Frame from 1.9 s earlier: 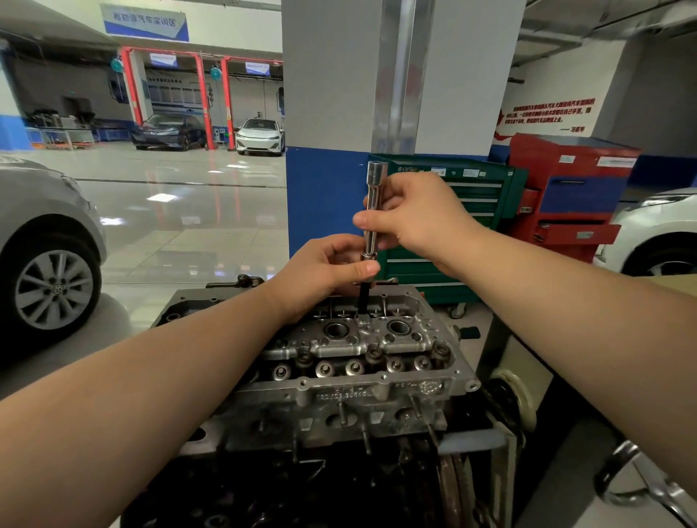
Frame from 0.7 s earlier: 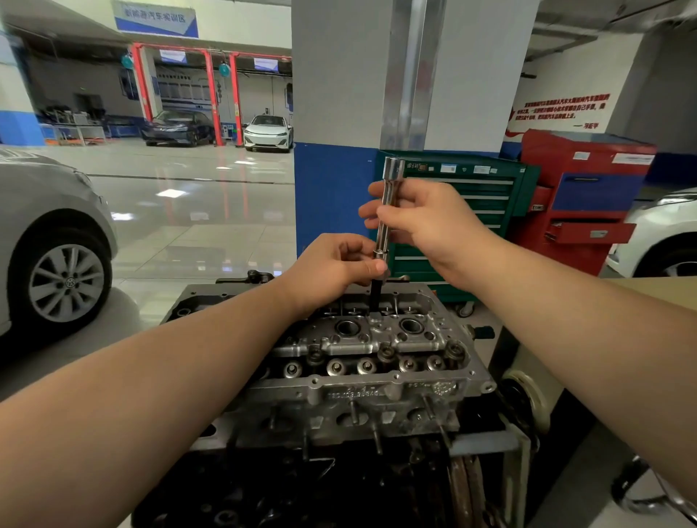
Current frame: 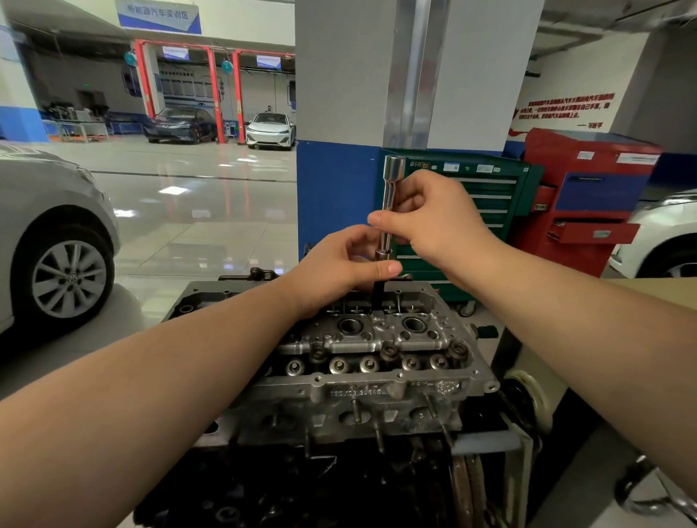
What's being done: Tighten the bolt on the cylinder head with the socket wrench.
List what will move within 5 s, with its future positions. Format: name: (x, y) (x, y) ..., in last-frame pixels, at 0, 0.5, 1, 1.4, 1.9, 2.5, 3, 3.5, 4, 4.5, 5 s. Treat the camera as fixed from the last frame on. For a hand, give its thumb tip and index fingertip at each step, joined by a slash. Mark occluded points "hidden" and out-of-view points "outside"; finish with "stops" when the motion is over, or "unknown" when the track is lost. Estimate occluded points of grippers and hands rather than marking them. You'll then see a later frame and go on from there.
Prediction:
left hand: (397, 268)/(392, 251) (400, 274)/(387, 260) (397, 271)/(384, 258) (397, 267)/(389, 258) (390, 262)/(391, 254) (393, 268)/(377, 260) (392, 270)/(383, 257) (392, 272)/(380, 259) (395, 269)/(389, 258) stops
right hand: (368, 217)/(384, 203) (362, 215)/(388, 207) (363, 217)/(392, 208) (375, 206)/(386, 197) (370, 217)/(386, 211) (362, 209)/(382, 199) (355, 207)/(381, 208) (365, 210)/(390, 206) (358, 213)/(385, 206) (364, 216)/(391, 209) (372, 225)/(375, 212)

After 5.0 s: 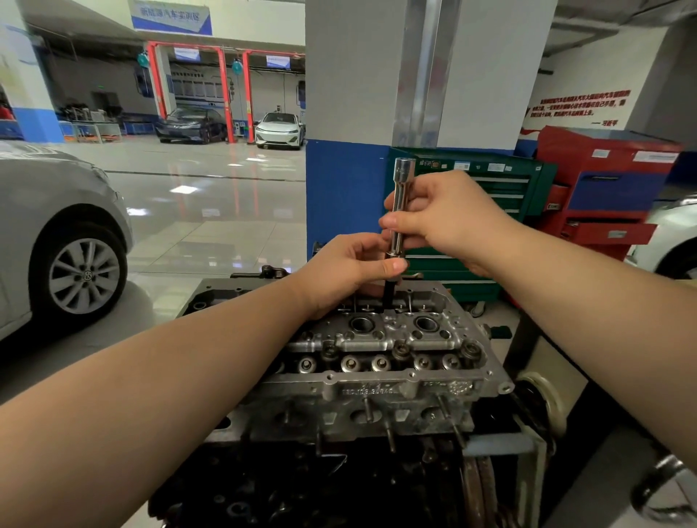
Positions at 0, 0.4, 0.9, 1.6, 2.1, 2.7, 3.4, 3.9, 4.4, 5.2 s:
left hand: (404, 266)/(403, 257) (396, 268)/(398, 262) (396, 266)/(390, 262) (397, 267)/(395, 262) (401, 268)/(401, 261) (399, 270)/(398, 265) (393, 270)/(401, 265) (400, 270)/(401, 266) (406, 269)/(410, 255) (432, 230)/(413, 242)
right hand: (385, 224)/(388, 210) (394, 217)/(382, 199) (388, 208)/(382, 195) (391, 209)/(383, 196) (384, 201)/(388, 196) (387, 212)/(382, 202) (385, 222)/(391, 208) (391, 206)/(385, 188) (395, 197)/(389, 161) (400, 180)/(404, 185)

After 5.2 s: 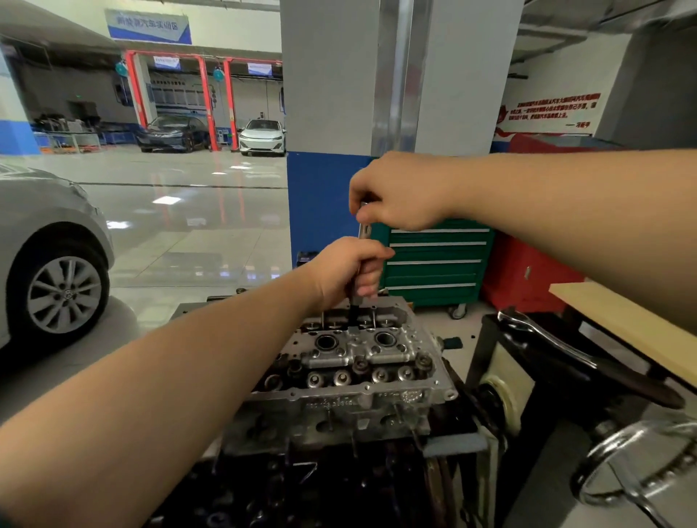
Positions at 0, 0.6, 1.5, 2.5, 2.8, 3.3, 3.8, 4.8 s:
chrome ratchet wrench with dark grip: (588, 360) (588, 360) (588, 360) (590, 361) (583, 352) (532, 250) (487, 192) (430, 158)
left hand: (388, 254)/(368, 267) (388, 239)/(381, 251) (384, 231)/(373, 254) (370, 231)/(365, 252) (382, 233)/(377, 251) (374, 230)/(373, 251) (395, 222)/(366, 244) (392, 224)/(364, 247)
right hand: (354, 212)/(359, 215) (360, 211)/(367, 216) (344, 171)/(376, 211) (505, 326)/(522, 317) (502, 308)/(514, 313) (435, 177)/(422, 209) (377, 162)/(381, 200) (350, 160)/(368, 185)

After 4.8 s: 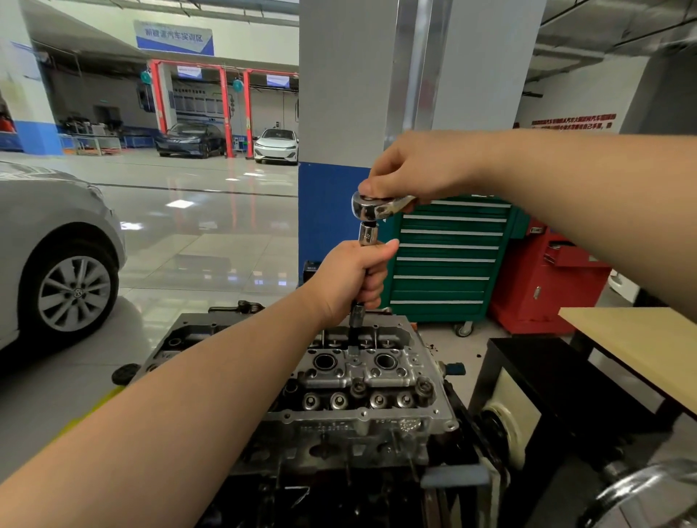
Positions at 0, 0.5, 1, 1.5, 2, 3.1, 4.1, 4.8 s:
chrome socket extension bar with black bit: (362, 284) (360, 285) (357, 283) (358, 283) (360, 286) (357, 283) (355, 281) (305, 254)
chrome ratchet wrench with dark grip: (430, 192) (443, 207) (436, 224) (424, 217) (433, 235) (427, 224) (408, 216) (533, 321)
left hand: (396, 245)/(365, 267) (391, 247)/(374, 272) (385, 246)/(375, 267) (392, 249)/(365, 267) (386, 247)/(374, 280) (387, 257)/(362, 282) (385, 257)/(367, 289) (329, 217)/(314, 245)
right hand: (355, 180)/(373, 206) (361, 183)/(389, 215) (377, 203)/(391, 231) (352, 210)/(337, 218) (356, 221)/(369, 221) (346, 211)/(359, 215) (336, 182)/(358, 224) (481, 312)/(466, 285)

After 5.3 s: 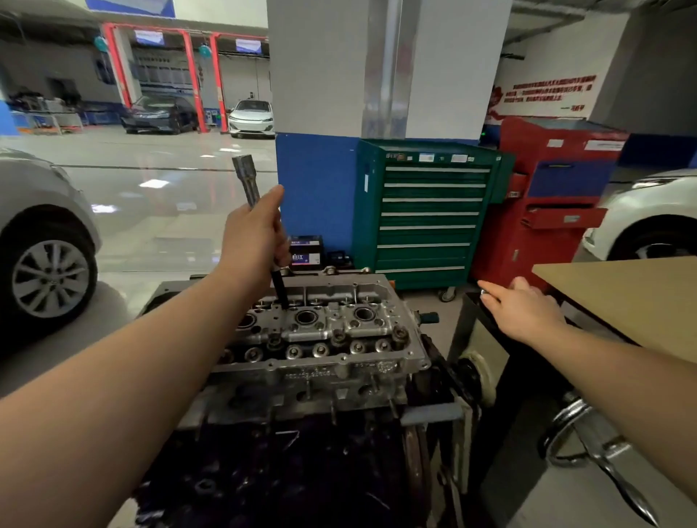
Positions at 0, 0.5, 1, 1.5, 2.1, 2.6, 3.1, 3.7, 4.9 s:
chrome socket extension bar with black bit: (264, 231) (236, 227) (207, 219) (249, 222) (262, 223) (268, 227) (280, 224) stops
chrome ratchet wrench with dark grip: (534, 318) (508, 309) stops
left hand: (280, 190)/(271, 224) (255, 190)/(247, 218) (218, 181)/(215, 211) (260, 186)/(261, 218) (279, 188)/(274, 226) (281, 189)/(284, 227) (287, 223)/(288, 220) (274, 224)/(282, 218) (278, 223)/(276, 206)
right hand: (482, 292)/(481, 282) (296, 265)/(293, 259) (279, 289)/(260, 285) (294, 284)/(278, 273) (261, 298)/(266, 292) (266, 294)/(275, 295) (266, 287)/(269, 278) (269, 290)/(268, 281) (270, 282)/(267, 273)

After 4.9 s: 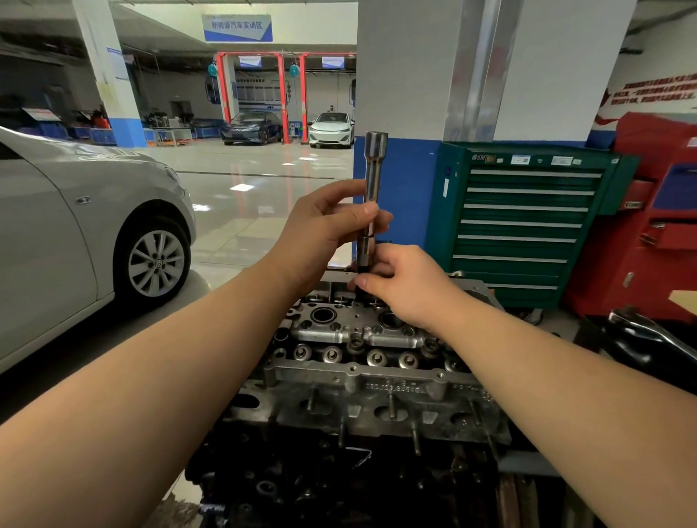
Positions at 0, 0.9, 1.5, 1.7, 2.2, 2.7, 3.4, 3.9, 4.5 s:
left hand: (371, 209)/(368, 192) (376, 215)/(371, 194) (367, 205)/(373, 193) (377, 208)/(371, 204) (376, 206)/(360, 204) (376, 209)/(368, 198) (377, 212)/(370, 190) (378, 213)/(367, 194) (366, 204)/(363, 187)
right hand: (354, 276)/(351, 266) (350, 278)/(347, 265) (349, 275)/(354, 266) (340, 274)/(353, 268) (343, 273)/(357, 264) (347, 278)/(349, 268) (344, 276)/(358, 266) (343, 276)/(353, 264) (354, 275)/(349, 261)

